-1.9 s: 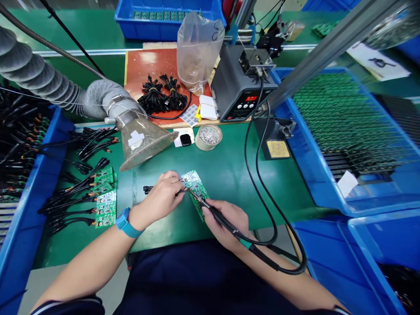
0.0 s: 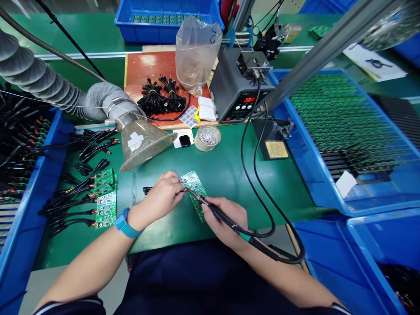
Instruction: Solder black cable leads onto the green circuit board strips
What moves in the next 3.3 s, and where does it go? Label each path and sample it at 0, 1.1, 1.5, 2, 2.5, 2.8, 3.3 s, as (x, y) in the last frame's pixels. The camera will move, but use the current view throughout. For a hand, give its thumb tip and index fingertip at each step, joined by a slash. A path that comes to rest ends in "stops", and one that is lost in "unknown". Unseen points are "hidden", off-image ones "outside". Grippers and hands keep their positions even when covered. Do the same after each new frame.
black soldering iron: (222, 217) (224, 210) (224, 210) (224, 210) (231, 209) (234, 209) (236, 208)
right hand: (205, 204)/(204, 202) (208, 200)/(206, 197) (208, 200)/(206, 198) (207, 201)/(206, 199) (215, 199)/(214, 197) (218, 199)/(216, 196) (219, 200)/(217, 196)

